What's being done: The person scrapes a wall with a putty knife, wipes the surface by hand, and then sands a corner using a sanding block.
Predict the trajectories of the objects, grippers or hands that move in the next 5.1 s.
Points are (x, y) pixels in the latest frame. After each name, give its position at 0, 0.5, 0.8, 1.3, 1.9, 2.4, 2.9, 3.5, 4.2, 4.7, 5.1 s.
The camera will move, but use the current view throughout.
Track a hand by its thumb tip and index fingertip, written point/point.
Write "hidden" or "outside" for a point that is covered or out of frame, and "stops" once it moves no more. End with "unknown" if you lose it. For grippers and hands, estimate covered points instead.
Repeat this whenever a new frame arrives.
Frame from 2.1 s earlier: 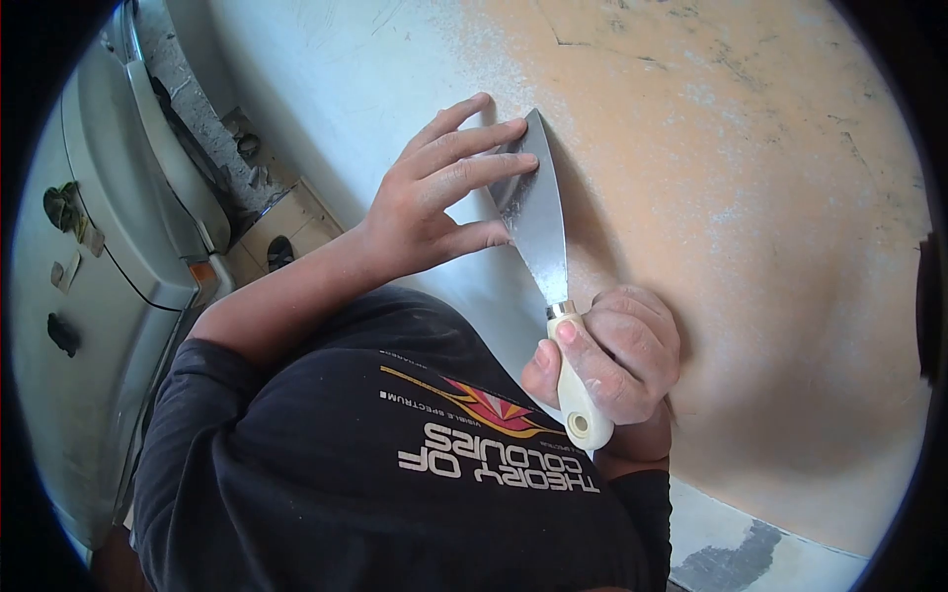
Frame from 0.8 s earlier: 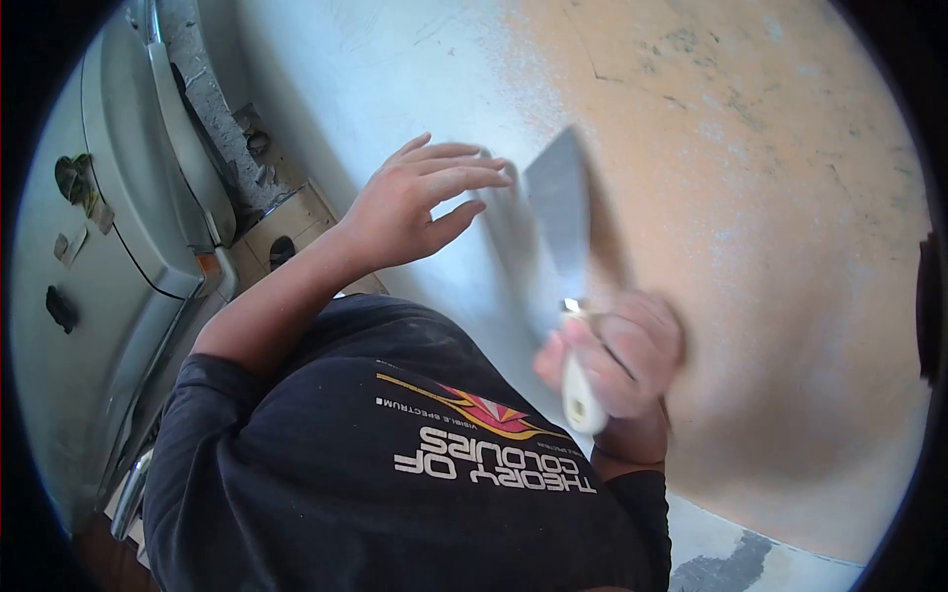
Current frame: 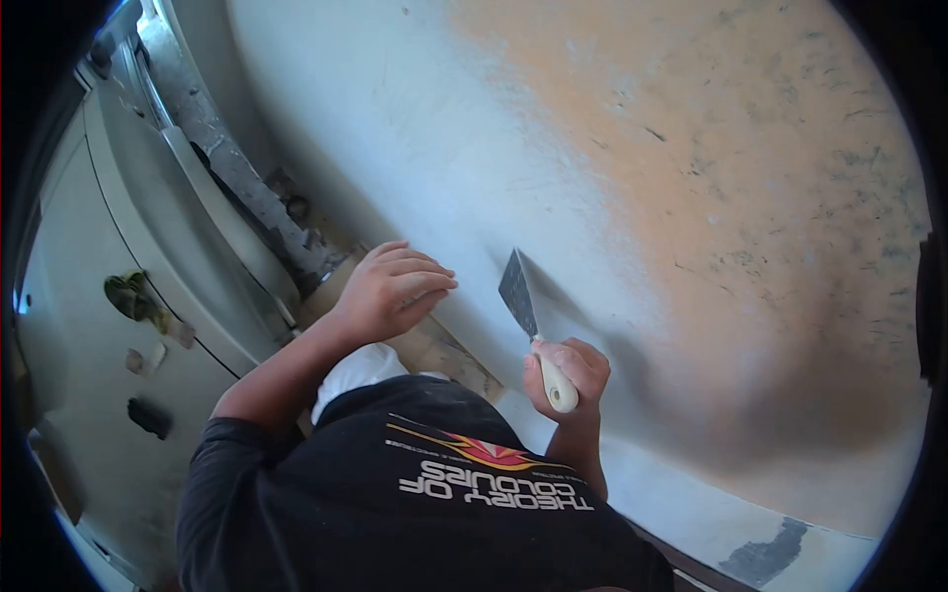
putty knife with cream handle: (529, 321) (471, 413) (454, 439) (466, 362) (275, 70) (312, 3) outside outside outside (257, 76) (227, 119)
left hand: (439, 297)/(449, 283) (439, 358)/(429, 308) (429, 396)/(420, 384) (387, 291)/(430, 319) (243, 63)/(306, 51) outside outside outside outside (264, 75)/(251, 74) (244, 120)/(242, 122)
right hand: (531, 353)/(539, 344) (490, 450)/(499, 441) (494, 476)/(495, 455) (479, 419)/(486, 396) (386, 197)/(384, 132) (404, 20)/outside (402, 46)/(408, 25) (405, 52)/(394, 15) (407, 55)/(398, 22) (409, 31)/(404, 12) (413, 42)/(410, 24)

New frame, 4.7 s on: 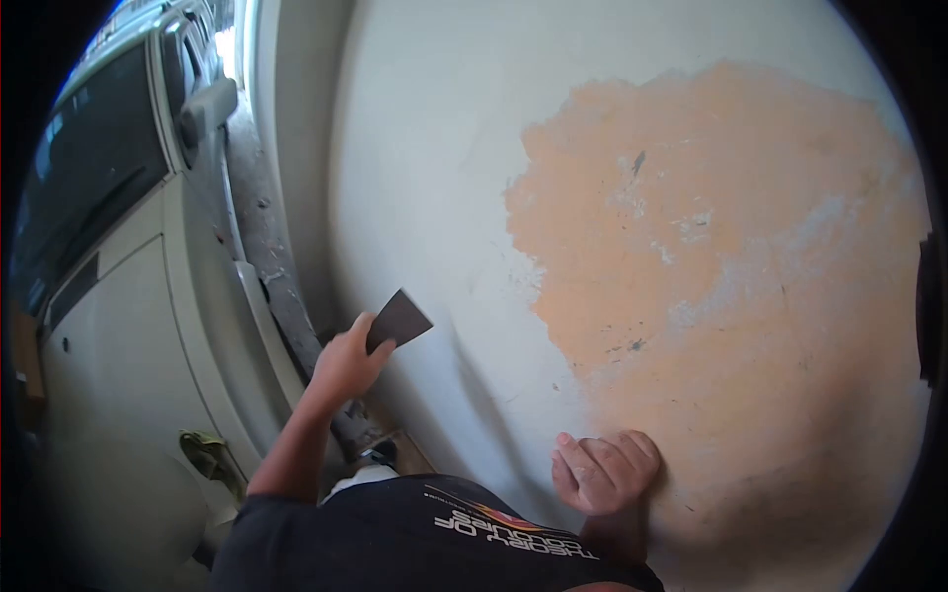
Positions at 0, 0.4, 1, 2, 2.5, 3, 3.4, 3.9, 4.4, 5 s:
putty knife with cream handle: (379, 334) (356, 382) (512, 461) (494, 580) outside outside (565, 563) (589, 481) (596, 292) (595, 250)
left hand: (388, 341)/(371, 326) (374, 390)/(369, 388) (514, 452)/(512, 448) (499, 546)/(488, 539) (550, 588)/outside (538, 556)/(526, 565) (575, 510)/(553, 529) (533, 439)/(540, 402) (558, 329)/(601, 323) (619, 253)/(624, 209)
right hand: (565, 449)/(566, 438) (560, 443)/(564, 437) (496, 512)/(505, 485) outside outside outside outside/(576, 579) (610, 527)/(634, 520) (623, 412)/(626, 377) (547, 362)/(592, 353)

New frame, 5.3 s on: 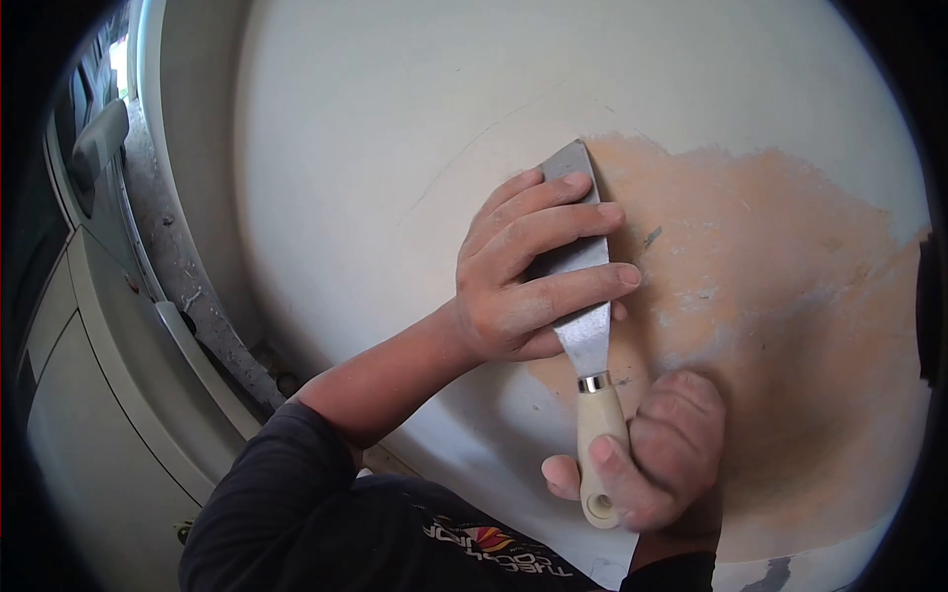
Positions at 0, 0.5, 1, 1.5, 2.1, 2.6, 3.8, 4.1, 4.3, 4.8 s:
putty knife with cream handle: (585, 333) (589, 329) (609, 338) (605, 340) (601, 333) (600, 334) (603, 333) (603, 339) (598, 333) (598, 327)
left hand: (620, 323)/(617, 272) (634, 339)/(619, 274) (651, 331)/(637, 275) (648, 338)/(634, 275) (647, 323)/(624, 262) (648, 327)/(623, 264) (653, 313)/(627, 256) stops
right hand: (549, 446)/(596, 432) (548, 405)/(582, 358) (592, 469)/(644, 435) (595, 459)/(628, 433) (588, 447)/(628, 431) (585, 444)/(621, 428) (598, 427)/(630, 418) (597, 423)/(629, 417) stops

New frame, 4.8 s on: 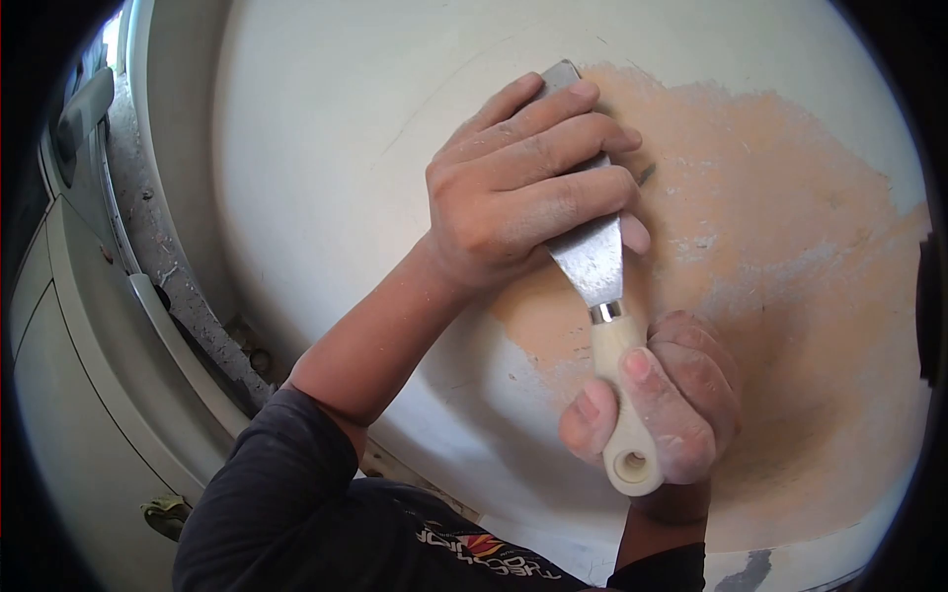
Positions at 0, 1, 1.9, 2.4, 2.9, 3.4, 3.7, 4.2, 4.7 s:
putty knife with cream handle: (591, 268) (596, 279) (602, 277) (599, 267) (586, 286) (585, 287) (584, 291) (590, 269) (591, 261)
left hand: (650, 254)/(620, 188) (653, 256)/(624, 192) (651, 255)/(623, 187) (652, 244)/(619, 182) (645, 253)/(603, 193) (642, 230)/(602, 187) (642, 237)/(607, 197) (639, 213)/(607, 173) (643, 208)/(610, 168)
right hand: (597, 374)/(639, 368) (592, 388)/(639, 378) (583, 378)/(642, 371) (579, 364)/(645, 360) (574, 362)/(620, 361) (576, 363)/(616, 368) (580, 365)/(622, 366) (584, 359)/(644, 344) (580, 345)/(635, 337)

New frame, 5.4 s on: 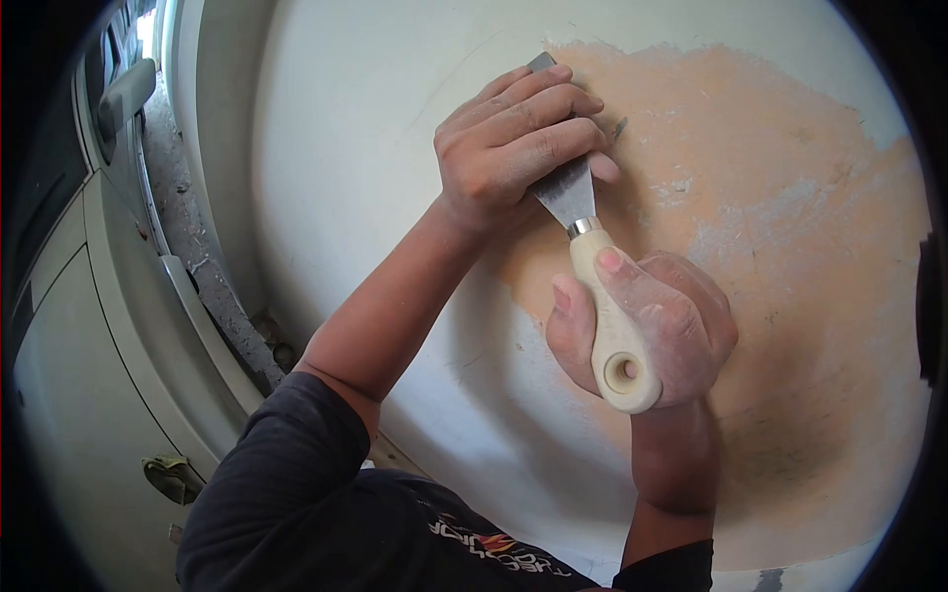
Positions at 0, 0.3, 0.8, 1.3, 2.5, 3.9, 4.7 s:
putty knife with cream handle: (573, 206) (578, 202) (571, 210) (561, 210) (563, 206) (553, 468) (587, 505)
left hand: (627, 179)/(588, 129) (625, 163)/(592, 128) (628, 176)/(594, 138) (621, 167)/(590, 138) (621, 171)/(591, 126) (406, 155)/(355, 100) (444, 377)/(433, 302)
right hand: (564, 276)/(603, 248) (564, 267)/(609, 239) (564, 277)/(596, 249) (551, 276)/(584, 252) (549, 282)/(591, 252) (545, 518)/(568, 519) (581, 536)/(595, 538)

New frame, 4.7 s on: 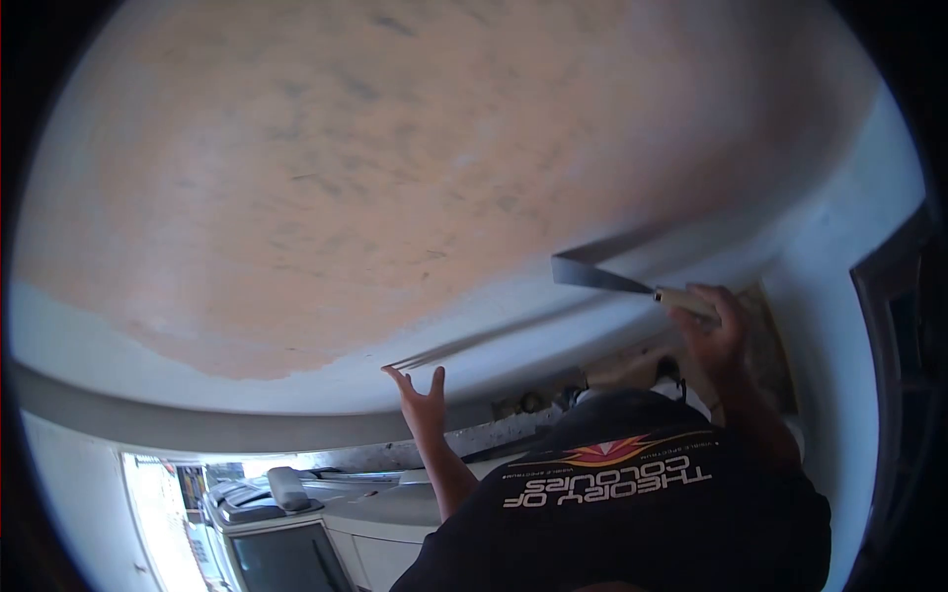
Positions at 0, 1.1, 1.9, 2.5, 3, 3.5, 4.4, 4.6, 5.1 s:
putty knife with cream handle: (625, 286) (704, 309) (706, 314) (721, 274) (745, 271) (781, 242) (758, 401) (803, 299) (862, 156)
left hand: (443, 369)/(384, 364) (449, 329)/(361, 330) (454, 320)/(365, 317) (496, 303)/(385, 291) (498, 302)/(380, 293) (526, 303)/(444, 292) (630, 333)/(641, 300) (709, 292)/(723, 253) (851, 171)/(810, 87)
right hand: (675, 309)/(691, 290) (728, 340)/(735, 324) (720, 355)/(730, 338) (722, 312)/(733, 297) (749, 319)/(759, 293) (782, 294)/(799, 271) (750, 420)/(755, 423) (792, 327)/(802, 319) (855, 177)/(857, 167)

